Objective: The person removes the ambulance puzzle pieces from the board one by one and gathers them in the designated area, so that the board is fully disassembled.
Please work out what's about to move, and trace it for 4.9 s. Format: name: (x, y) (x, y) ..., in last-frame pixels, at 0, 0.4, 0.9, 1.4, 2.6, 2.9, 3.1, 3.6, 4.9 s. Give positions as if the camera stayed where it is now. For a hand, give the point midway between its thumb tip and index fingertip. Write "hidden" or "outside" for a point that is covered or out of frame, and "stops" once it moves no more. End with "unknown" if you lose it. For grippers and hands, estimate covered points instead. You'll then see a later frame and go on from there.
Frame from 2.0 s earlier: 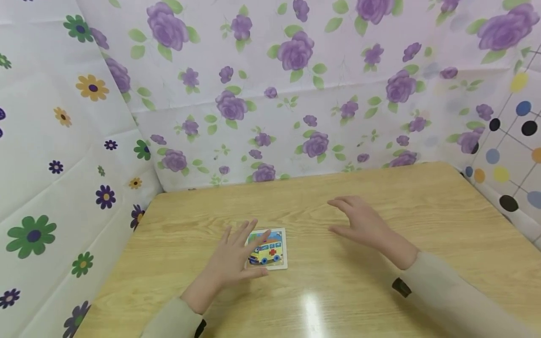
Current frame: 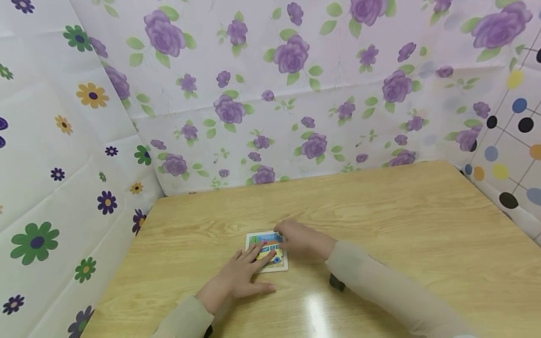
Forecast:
blue and orange corner puzzle piece: (277, 238) (277, 238) (277, 238) (277, 238) (277, 238) (277, 237) (276, 236) (275, 235) (303, 226)
right hand: (273, 236) (273, 235) (274, 231) (276, 232) (275, 232) (274, 232) (273, 232) (269, 231) (298, 219)

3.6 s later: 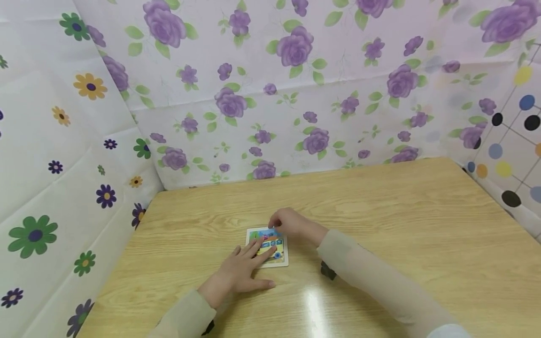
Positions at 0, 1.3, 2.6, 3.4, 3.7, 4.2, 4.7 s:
blue and orange corner puzzle piece: (276, 231) (305, 223) (352, 220) (363, 226) stops
right hand: (269, 227) (299, 215) (346, 210) (356, 216) (356, 216) (352, 210) (328, 213)

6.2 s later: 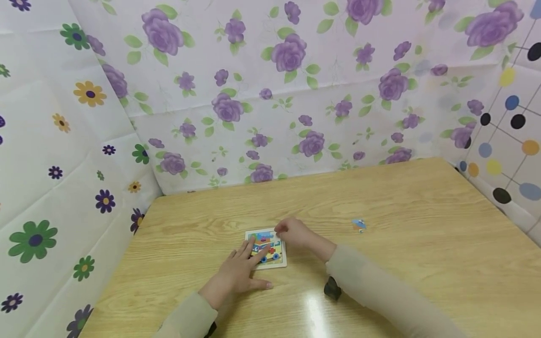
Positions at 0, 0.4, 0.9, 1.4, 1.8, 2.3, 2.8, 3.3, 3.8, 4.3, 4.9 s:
blue edge puzzle piece with red siren: (265, 236) (265, 236) (265, 236) (264, 237) (264, 236) (264, 235) (265, 231) (281, 225) (307, 218) (327, 212) (336, 224)
right hand: (273, 231) (270, 233) (269, 230) (271, 228) (272, 226) (267, 230) (270, 226) (286, 220) (313, 212) (331, 207) (338, 221)

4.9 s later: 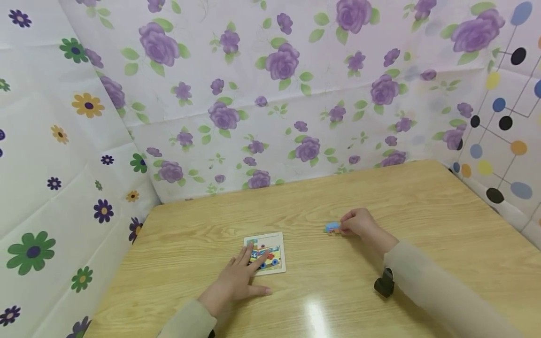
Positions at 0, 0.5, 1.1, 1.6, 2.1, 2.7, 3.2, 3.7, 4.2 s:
right hand: (336, 224) (337, 223) (316, 224) (284, 237) (269, 253) (269, 254) (269, 253) (269, 248) (272, 244)

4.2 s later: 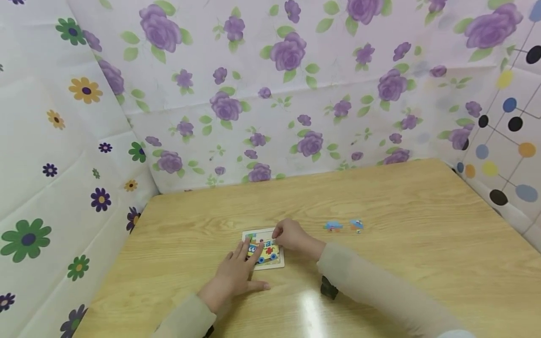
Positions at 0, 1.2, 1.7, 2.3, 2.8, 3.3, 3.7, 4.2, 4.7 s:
yellow puzzle piece with windows and red cross: (271, 246) (272, 244) (278, 241) (296, 234) (312, 233) (318, 235) (324, 234) (339, 233) (355, 237)
right hand: (271, 239) (272, 237) (278, 234) (297, 227) (312, 226) (318, 228) (324, 227) (336, 226) (352, 229)

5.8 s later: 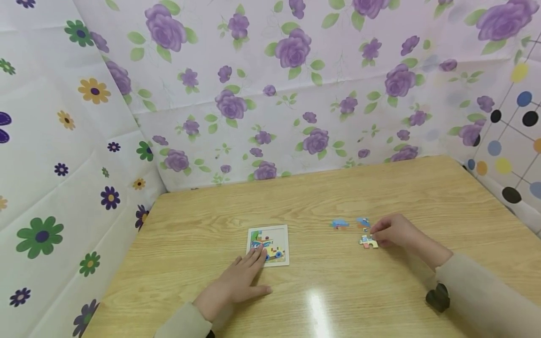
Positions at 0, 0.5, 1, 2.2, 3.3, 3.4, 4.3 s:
right hand: (366, 235) (369, 235) (357, 230) (287, 222) (263, 226) stops

